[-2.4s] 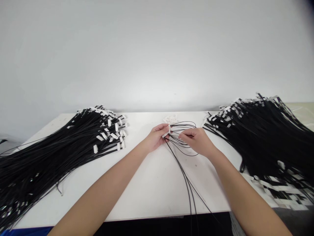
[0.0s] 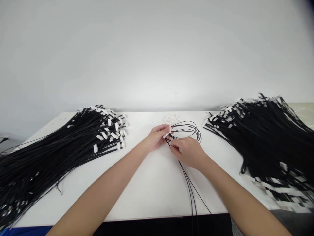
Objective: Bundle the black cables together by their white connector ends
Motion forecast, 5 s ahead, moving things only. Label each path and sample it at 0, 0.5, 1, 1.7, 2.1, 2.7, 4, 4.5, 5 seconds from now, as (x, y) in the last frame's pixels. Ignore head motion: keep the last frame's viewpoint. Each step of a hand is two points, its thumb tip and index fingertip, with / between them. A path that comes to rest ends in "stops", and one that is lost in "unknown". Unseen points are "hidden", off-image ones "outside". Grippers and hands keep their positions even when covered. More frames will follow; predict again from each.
black cable bundle with white connectors: (181, 133) (181, 133) (181, 133) (179, 133) (179, 140) (183, 139) (179, 139) (179, 139) (177, 140)
right hand: (174, 145)/(175, 151) (173, 145)/(174, 148) (174, 144)/(174, 148) (176, 140)/(179, 142) (181, 134)/(178, 137) (251, 112)/(241, 109) (186, 134)/(187, 138) (185, 134)/(187, 139) (180, 136)/(180, 136)

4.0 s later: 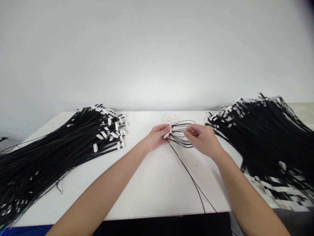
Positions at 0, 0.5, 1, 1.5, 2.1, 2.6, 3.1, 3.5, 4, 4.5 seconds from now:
right hand: (186, 133)/(188, 137) (185, 133)/(187, 138) (180, 135)/(180, 135) (179, 134)/(179, 133) (177, 144)/(182, 154) (178, 143)/(181, 151) (196, 125)/(189, 124) (255, 108)/(235, 108) (184, 136)/(182, 139) (189, 135)/(188, 140)

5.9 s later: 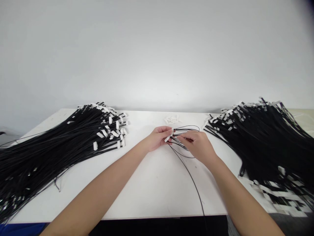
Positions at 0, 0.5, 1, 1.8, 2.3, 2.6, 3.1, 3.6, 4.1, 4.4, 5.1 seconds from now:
black cable bundle with white connectors: (178, 139) (177, 136) (183, 135) (184, 137) (184, 138) (182, 138) (182, 138) (182, 138) (182, 138) (181, 138) (178, 140)
right hand: (180, 137)/(182, 145) (182, 141)/(178, 142) (183, 153)/(172, 157) (222, 113)/(218, 115) (213, 117)/(210, 117) (186, 138)/(190, 141) (189, 138)/(191, 141) (189, 139)/(190, 142) (188, 137)/(190, 140) (186, 134)/(187, 138) (181, 136)/(180, 135)

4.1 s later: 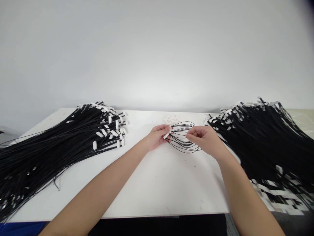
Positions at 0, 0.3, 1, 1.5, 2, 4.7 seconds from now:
left hand: (171, 128)/(173, 129) (171, 128)/(173, 129) (171, 129)/(172, 131) (172, 131)/(173, 131) (167, 130)/(169, 130) (123, 229)/(150, 215)
right hand: (188, 137)/(189, 139) (185, 134)/(186, 137) (180, 136)/(180, 134) (183, 133)/(183, 132) (191, 128)/(186, 126) (159, 137)/(157, 137)

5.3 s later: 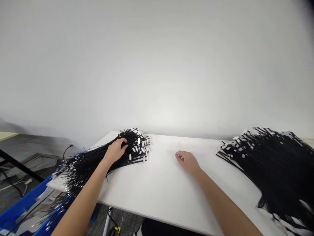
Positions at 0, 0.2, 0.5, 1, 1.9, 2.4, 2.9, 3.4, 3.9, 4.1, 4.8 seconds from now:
black cable bundle with white connectors: hidden (124, 140) (107, 123) (95, 104) (115, 115) (150, 148) (183, 175) (184, 174) (181, 176) (180, 179) (176, 178)
left hand: (127, 145)/(127, 143) (126, 141)/(125, 140) (107, 124)/(105, 121) (99, 108)/(97, 104) (123, 113)/(124, 111) (153, 122)/(157, 125) (185, 152)/(186, 156) (183, 153)/(182, 155) (180, 151)/(184, 155) (179, 155)/(182, 156) (178, 147)/(179, 153)
right hand: (178, 156)/(176, 158) (179, 156)/(177, 158) (180, 156)/(177, 158) (180, 157)/(178, 159) (180, 158)/(178, 159) (182, 151)/(180, 153) (185, 149)/(186, 153) (185, 154)/(187, 160) (188, 151)/(185, 144) (187, 151)/(187, 148) (180, 153)/(177, 151)

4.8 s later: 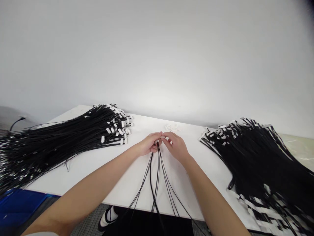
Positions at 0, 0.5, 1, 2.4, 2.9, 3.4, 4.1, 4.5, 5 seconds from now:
right hand: (164, 139)/(162, 136) (161, 143)/(162, 143) (161, 145)/(161, 149) (205, 124)/(201, 124) (182, 131)/(181, 130) (173, 136)/(171, 138) (172, 138)/(170, 138) (171, 139)/(169, 140) (173, 137)/(171, 138)

